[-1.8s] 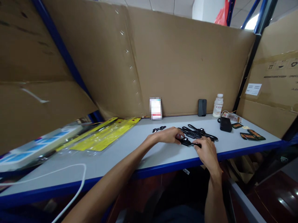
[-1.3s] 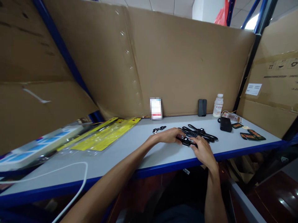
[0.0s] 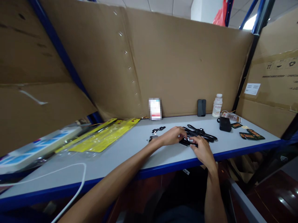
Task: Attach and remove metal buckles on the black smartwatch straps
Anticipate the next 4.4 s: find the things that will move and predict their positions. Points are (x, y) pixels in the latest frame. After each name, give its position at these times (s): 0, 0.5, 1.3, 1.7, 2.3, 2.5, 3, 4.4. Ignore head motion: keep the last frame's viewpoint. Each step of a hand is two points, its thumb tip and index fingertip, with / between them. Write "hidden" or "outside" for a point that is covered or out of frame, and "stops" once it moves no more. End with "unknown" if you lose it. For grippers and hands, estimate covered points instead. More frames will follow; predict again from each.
left hand: (181, 137)/(187, 141) (183, 139)/(185, 141) (182, 139)/(184, 140) (181, 136)/(187, 138) (184, 140)/(185, 138) (182, 139)/(184, 139) (179, 138)/(180, 141) (184, 138)/(186, 140)

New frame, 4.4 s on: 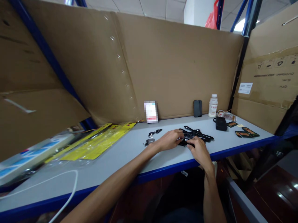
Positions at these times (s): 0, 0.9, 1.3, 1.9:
black smartwatch with strap: (183, 142) (184, 143) (182, 144) (209, 129)
small square silver metal plate: (180, 139) hidden hidden (171, 139)
left hand: (181, 139)/(183, 141) (181, 139)/(183, 142) (176, 126)/(180, 127) (173, 124)/(177, 121)
right hand: (189, 145)/(185, 142) (189, 145)/(185, 142) (189, 149)/(186, 144) (213, 137)/(212, 131)

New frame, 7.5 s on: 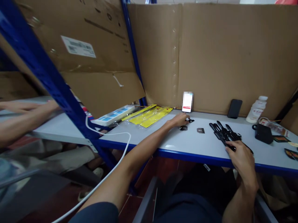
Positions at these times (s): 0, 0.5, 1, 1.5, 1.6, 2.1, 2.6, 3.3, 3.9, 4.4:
black smartwatch with strap: (220, 136) (216, 134) (216, 133) (216, 133) (215, 133) (215, 133) (215, 133) (211, 135) stops
small square silver metal plate: (201, 130) (201, 130) (201, 130) (201, 130) (201, 130) (204, 132) (203, 133) (206, 133) (209, 133) (210, 133)
small black watch part: (191, 121) (193, 121) (201, 128) hidden hidden hidden hidden hidden hidden (194, 123)
left hand: (188, 122)/(190, 120) (190, 121)/(192, 120) (198, 126)/(200, 128) (199, 131)/(202, 133) (201, 131)/(198, 132) (201, 131)/(208, 127) (202, 137)/(207, 134) (205, 133)/(205, 133) (209, 131)/(208, 130) (209, 131)/(208, 132)
right hand: (228, 146)/(225, 143) (223, 144)/(220, 139) (221, 142)/(220, 139) (221, 142)/(220, 139) (222, 142)/(220, 138) (221, 142)/(219, 139) (221, 142)/(219, 139) (221, 145)/(218, 138) (220, 145)/(216, 138) (221, 144)/(218, 136)

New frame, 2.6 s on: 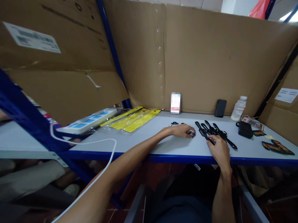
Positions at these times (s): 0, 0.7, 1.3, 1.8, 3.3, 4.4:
black smartwatch with strap: (203, 132) (200, 134) (198, 135) stops
small square silver metal plate: (191, 133) (194, 133) (197, 133) stops
left hand: (191, 137)/(196, 134) (194, 133)/(194, 133) (198, 130)/(197, 129) (197, 131)/(197, 132) (197, 133)/(197, 135) (176, 122)/(175, 121)
right hand: (209, 141)/(207, 137) (209, 143)/(206, 137) (208, 143)/(204, 137) (209, 143)/(206, 135) (207, 141)/(206, 141) (214, 133)/(212, 137)

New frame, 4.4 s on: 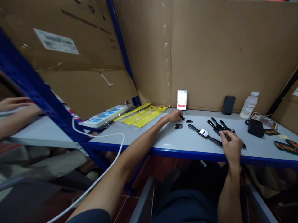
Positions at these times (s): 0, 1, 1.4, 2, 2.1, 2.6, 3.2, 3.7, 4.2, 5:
small black watch part: (182, 118) (198, 125) (183, 114) (180, 117) (179, 118) (177, 120) (178, 121) (180, 120) (182, 120) hidden
left hand: (182, 119)/(181, 118) (203, 125)/(204, 127) (186, 114)/(188, 116) (184, 116)/(188, 117) (183, 117)/(185, 117) (176, 122)/(177, 120) (175, 122)/(177, 122) (180, 122)/(184, 120) (181, 121)/(182, 122) (203, 131)/(204, 132)
right hand: (221, 131)/(219, 134) (220, 131)/(218, 135) (219, 132)/(216, 135) (211, 135)/(208, 131) (212, 134)/(210, 130) (216, 133)/(213, 131) (216, 133)/(213, 131) (216, 133)/(213, 132) (216, 133)/(213, 132) (211, 137)/(209, 135)

